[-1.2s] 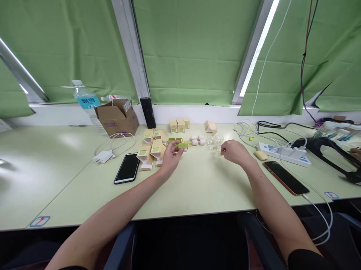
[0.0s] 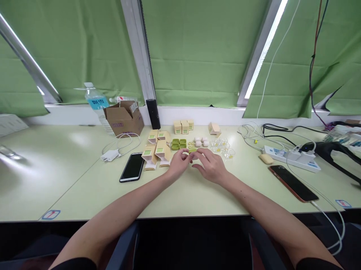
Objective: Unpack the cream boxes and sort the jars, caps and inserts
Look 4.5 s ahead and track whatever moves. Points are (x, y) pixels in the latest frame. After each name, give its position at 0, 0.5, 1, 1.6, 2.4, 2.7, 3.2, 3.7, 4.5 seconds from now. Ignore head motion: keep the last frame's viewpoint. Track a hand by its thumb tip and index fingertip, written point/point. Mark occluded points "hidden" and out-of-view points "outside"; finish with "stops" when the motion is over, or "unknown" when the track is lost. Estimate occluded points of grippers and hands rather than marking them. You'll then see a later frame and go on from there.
white jar insert: hidden (198, 159) (198, 160) (196, 159) (199, 155) (214, 141) (207, 146) stops
left hand: (196, 152)/(190, 153) (197, 158)/(194, 158) (197, 159)/(197, 158) (192, 159)/(195, 166) (198, 162)/(196, 160) (193, 159)/(190, 154) (192, 159)/(189, 151) (192, 160)/(190, 151) (187, 159)/(192, 150)
right hand: (195, 162)/(193, 154) (199, 161)/(195, 157) (197, 163)/(193, 157) (196, 161)/(192, 160) (198, 157)/(196, 155) (212, 144)/(211, 140) (209, 149)/(207, 146) (210, 147)/(209, 145) (194, 161)/(191, 151)

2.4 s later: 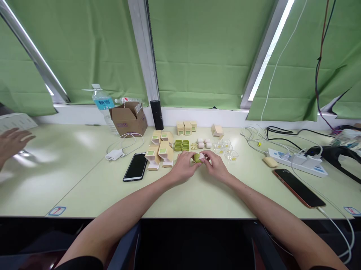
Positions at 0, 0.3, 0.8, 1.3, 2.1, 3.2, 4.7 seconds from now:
white jar insert: (202, 157) (217, 143) (209, 148) (210, 151) (209, 148) stops
left hand: (201, 163)/(198, 161) (195, 160)/(192, 156) (194, 161)/(192, 152) (195, 162)/(193, 152) (190, 160)/(194, 151) (196, 155)/(190, 157) (195, 154)/(191, 156)
right hand: (201, 158)/(199, 157) (214, 145)/(214, 142) (212, 150)/(209, 148) (213, 148)/(212, 147) (196, 162)/(193, 152) stops

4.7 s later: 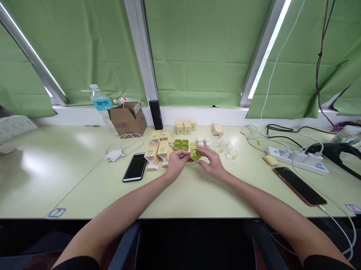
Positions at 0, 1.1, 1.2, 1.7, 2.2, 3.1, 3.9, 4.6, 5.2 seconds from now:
green square jar lid: (195, 154) (193, 162) (194, 160) (189, 161) (189, 160) (187, 155) stops
cream cardboard box: (193, 125) (193, 125) (193, 125) (193, 125) (193, 125) (193, 125) (193, 125) (195, 127) (203, 121)
left hand: (194, 154)/(191, 156) (197, 168)/(197, 159) (196, 167)/(197, 159) (189, 165)/(189, 159) (189, 161)/(190, 166) (185, 156)/(186, 161) (195, 170)/(198, 173) (194, 172)/(198, 172) (195, 168)/(199, 168)
right hand: (196, 160)/(194, 151) (198, 162)/(196, 164) (199, 160)/(196, 163) (200, 152)/(199, 156) (200, 153)/(200, 156) (200, 163)/(199, 167) (202, 138)/(199, 137) (196, 130)/(193, 123) (206, 124)/(205, 117)

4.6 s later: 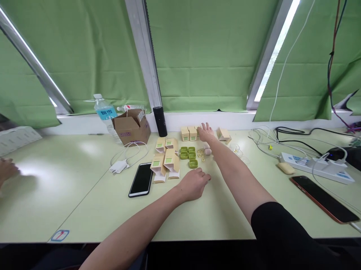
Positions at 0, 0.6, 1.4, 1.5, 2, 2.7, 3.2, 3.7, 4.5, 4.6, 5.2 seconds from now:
cream cardboard box: (201, 133) (209, 126) (210, 171) (211, 172) (211, 177) (211, 172) (210, 171) (209, 173) (197, 156) (197, 156) (214, 165)
green square jar lid: hidden hidden hidden hidden hidden hidden hidden hidden (218, 168) (216, 171) (218, 178)
clear square jar: hidden hidden hidden hidden hidden hidden hidden hidden (216, 173) (214, 176) (217, 182)
left hand: (203, 183)/(208, 183) (204, 179)/(208, 178) (209, 180)/(207, 165) (209, 180)/(208, 166) (205, 181)/(211, 171) (205, 177)/(209, 167) (205, 177)/(209, 163) (201, 176)/(216, 166) (197, 161)/(193, 145) (198, 159)/(190, 146) (205, 162)/(204, 157)
right hand: (202, 135)/(198, 128) (212, 130)/(211, 122) (217, 169)/(214, 160) (215, 170)/(214, 160) (214, 176)/(210, 162) (224, 168)/(217, 163) (220, 171)/(217, 174) (211, 171)/(213, 173) (217, 163)/(219, 165) (214, 167)/(216, 169) (220, 166)/(212, 161)

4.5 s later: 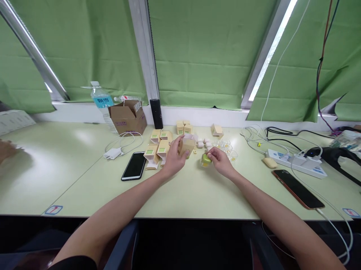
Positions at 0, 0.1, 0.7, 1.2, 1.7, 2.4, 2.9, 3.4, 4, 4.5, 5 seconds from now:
cream cardboard box: (187, 146) (187, 145) (201, 153) (205, 151) (202, 152) (204, 149) (202, 152) (202, 152) (203, 155) (194, 148) (194, 140)
left hand: (188, 151)/(185, 137) (189, 149)/(183, 137) (194, 151)/(195, 148) (197, 159)/(192, 145) (198, 161)/(193, 145) (197, 166)/(195, 146) (193, 159)/(197, 149) (203, 169)/(196, 148) (199, 158)/(197, 161) (191, 148)/(188, 157) (188, 145)/(188, 151)
right hand: (206, 154)/(209, 157) (204, 158)/(206, 161) (207, 155)/(201, 152) (210, 151)/(205, 151) (207, 154)/(204, 150) (207, 154)/(205, 149) (206, 153)/(206, 150) (205, 154)/(208, 151) (205, 156)/(205, 151) (205, 154)/(208, 146) (212, 144)/(209, 141)

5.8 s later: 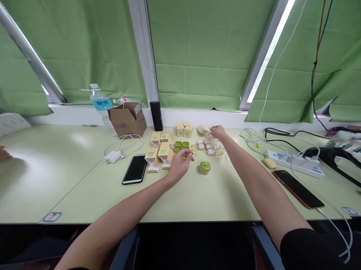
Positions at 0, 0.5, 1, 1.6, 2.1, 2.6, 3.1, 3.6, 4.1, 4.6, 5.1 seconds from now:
green square jar lid: (205, 166) (205, 166) (205, 166) (202, 167) (208, 159) (204, 162) (191, 149) (193, 151) (193, 151) (198, 153) (200, 160)
clear square jar: (205, 171) (205, 171) (204, 172) (200, 172) (199, 169) (202, 171) (203, 167) (221, 159) (221, 159) hidden hidden
white jar insert: hidden hidden hidden hidden hidden hidden hidden hidden hidden (198, 158) (204, 161)
left hand: (192, 153)/(192, 155) (192, 158)/(194, 157) (199, 170)/(199, 158) (203, 175)/(201, 158) (203, 175)/(201, 158) (202, 167)/(203, 157) (192, 152)/(188, 145) (193, 154)/(189, 146) (194, 155)/(191, 147) (200, 158)/(194, 155) (200, 162)/(198, 158)

